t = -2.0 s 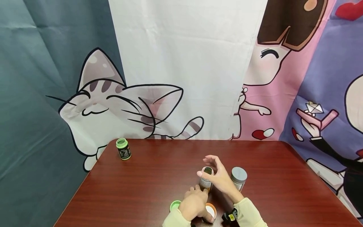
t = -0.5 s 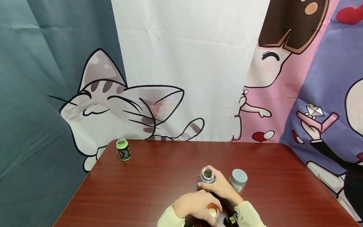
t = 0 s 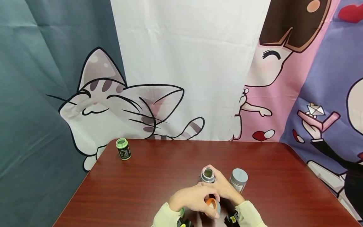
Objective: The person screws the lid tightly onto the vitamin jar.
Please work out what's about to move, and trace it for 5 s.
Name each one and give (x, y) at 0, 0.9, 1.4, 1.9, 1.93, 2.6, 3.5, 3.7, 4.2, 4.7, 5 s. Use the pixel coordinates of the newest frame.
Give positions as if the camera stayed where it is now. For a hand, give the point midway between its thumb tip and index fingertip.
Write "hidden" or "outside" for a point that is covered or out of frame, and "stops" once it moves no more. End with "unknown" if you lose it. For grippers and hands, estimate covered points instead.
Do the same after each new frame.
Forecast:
grey jar lid with orange inside: (213, 206) (207, 190) (202, 169) (203, 166) (203, 166) (208, 171) stops
left hand: (218, 212) (211, 193) (203, 171) (204, 166) (204, 166) (210, 171) (210, 173) (210, 174) (211, 175) (216, 175) (214, 173)

